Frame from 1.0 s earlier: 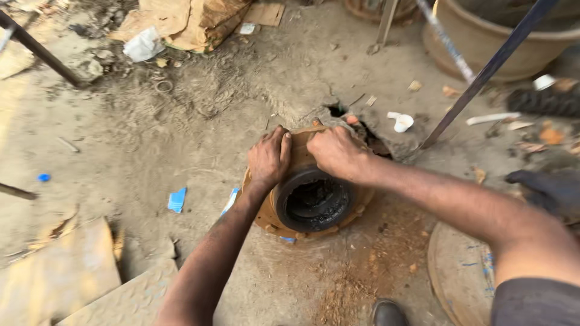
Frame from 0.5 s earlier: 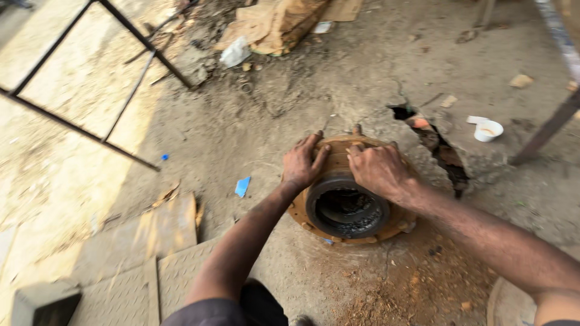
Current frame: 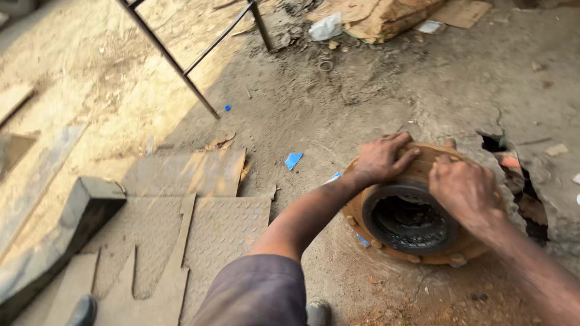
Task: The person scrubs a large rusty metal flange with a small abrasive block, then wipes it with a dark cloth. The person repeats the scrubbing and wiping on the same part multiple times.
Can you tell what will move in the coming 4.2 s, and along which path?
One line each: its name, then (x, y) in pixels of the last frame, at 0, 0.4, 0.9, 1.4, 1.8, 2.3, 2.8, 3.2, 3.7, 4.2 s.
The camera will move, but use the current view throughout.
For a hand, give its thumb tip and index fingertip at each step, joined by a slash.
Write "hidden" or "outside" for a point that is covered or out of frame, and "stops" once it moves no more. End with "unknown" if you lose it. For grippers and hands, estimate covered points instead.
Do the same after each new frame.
small brown abrasive block: (444, 159) (473, 172) (528, 157) (500, 160) (496, 156) (478, 159) (496, 159) (475, 155) (483, 155) (510, 160)
left hand: (418, 154)/(408, 143) (435, 151)/(428, 138) (439, 155)/(429, 142) (436, 154)/(427, 141) stops
right hand: (438, 165)/(449, 167) (471, 182)/(478, 178) (528, 168)/(529, 160) (505, 165)/(513, 158) (501, 164)/(503, 154) (496, 159)/(490, 154) (502, 161)/(503, 156) (490, 160)/(488, 154) (484, 159)/(487, 155) (515, 161)/(511, 155)

